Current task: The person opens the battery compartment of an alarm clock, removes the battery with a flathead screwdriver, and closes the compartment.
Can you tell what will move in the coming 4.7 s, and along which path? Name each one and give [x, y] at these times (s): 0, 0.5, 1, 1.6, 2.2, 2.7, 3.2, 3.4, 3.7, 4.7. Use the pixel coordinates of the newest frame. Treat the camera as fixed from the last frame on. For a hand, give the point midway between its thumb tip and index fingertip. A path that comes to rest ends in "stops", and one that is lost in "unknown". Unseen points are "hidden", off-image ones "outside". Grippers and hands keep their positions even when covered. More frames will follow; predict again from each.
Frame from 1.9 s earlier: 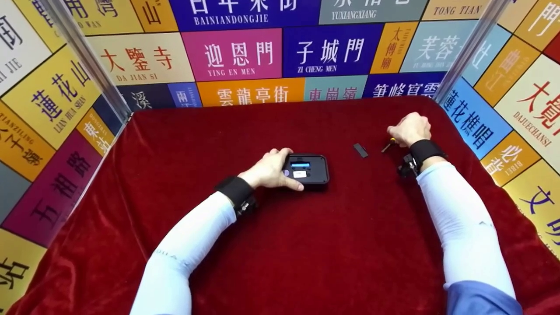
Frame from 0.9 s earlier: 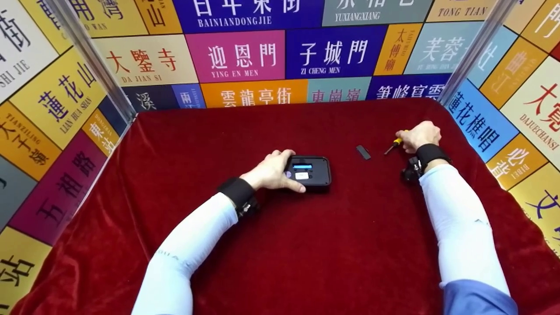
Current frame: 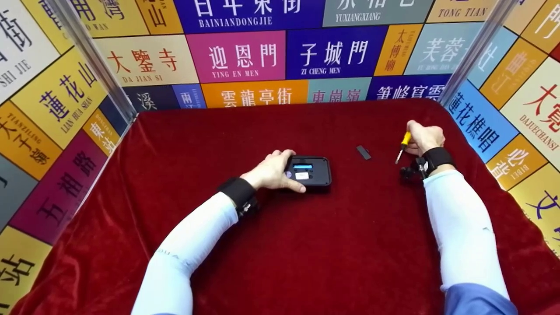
yellow-handled screwdriver: [405, 142] [410, 137] [411, 134] [407, 132] [404, 132] [390, 131] [378, 133] [366, 136] [354, 139] [326, 147]
right hand: [415, 128] [418, 120] [413, 113] [410, 110] [403, 109] [394, 109] [379, 114] [369, 115] [355, 118] [327, 127]

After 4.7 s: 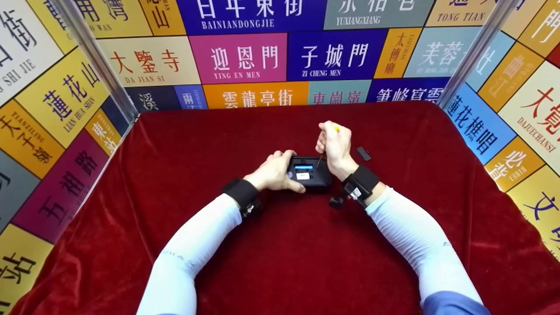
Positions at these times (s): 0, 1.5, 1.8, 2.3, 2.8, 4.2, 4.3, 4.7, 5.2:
yellow-handled screwdriver: [326, 148] [316, 150] [317, 148] [329, 152] [335, 153] [339, 143] [341, 141] [345, 138] [347, 138]
right hand: [328, 128] [314, 133] [320, 131] [342, 130] [353, 132] [357, 121] [358, 119] [358, 115] [350, 113]

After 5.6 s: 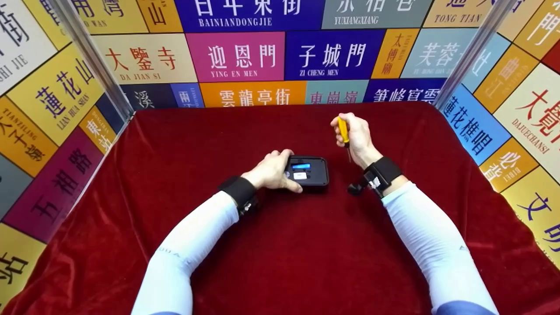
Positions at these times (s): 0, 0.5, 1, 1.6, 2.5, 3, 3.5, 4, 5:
yellow-handled screwdriver: [346, 140] [353, 140] [358, 136] [366, 138] [385, 148] [389, 151] [390, 153] [395, 152] [395, 152]
right hand: [341, 116] [347, 120] [351, 124] [364, 132] [382, 145] [386, 149] [386, 151] [379, 149] [347, 147]

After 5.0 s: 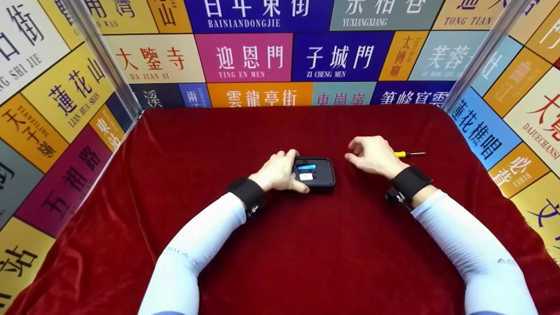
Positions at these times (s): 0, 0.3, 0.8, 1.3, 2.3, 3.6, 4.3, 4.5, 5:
blue battery: [307, 166] [307, 166] [307, 166] [306, 167] [305, 164] [306, 162] [318, 158] [321, 156] [331, 153]
right hand: [354, 149] [344, 149] [327, 157] [320, 164] [315, 158] [315, 156] [328, 153] [330, 152] [340, 148]

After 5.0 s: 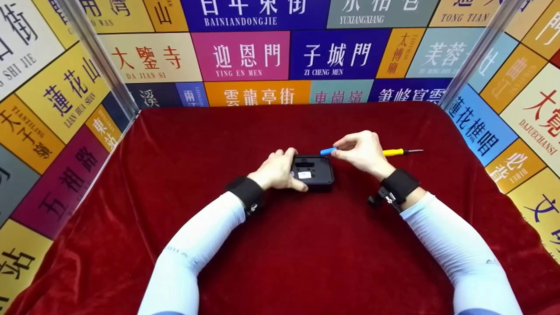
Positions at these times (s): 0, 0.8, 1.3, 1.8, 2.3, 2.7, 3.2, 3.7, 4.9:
blue battery: [329, 151] [350, 153] [360, 157] [362, 160] [362, 163] stops
right hand: [338, 146] [359, 149] [368, 151] [372, 157] [372, 164] [371, 165] [371, 165] [374, 153] [370, 149]

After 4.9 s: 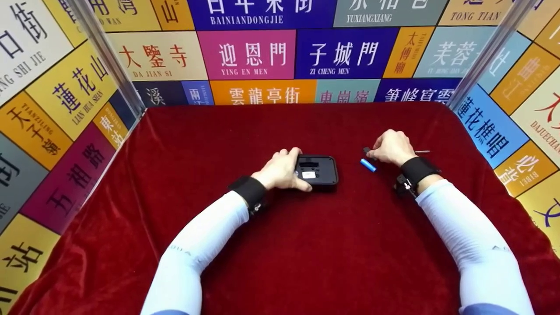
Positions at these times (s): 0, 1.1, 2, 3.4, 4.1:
black battery compartment cover: [368, 152] [367, 153] [365, 149] [337, 151] [323, 156]
right hand: [375, 149] [373, 147] [370, 144] [343, 143] [328, 148]

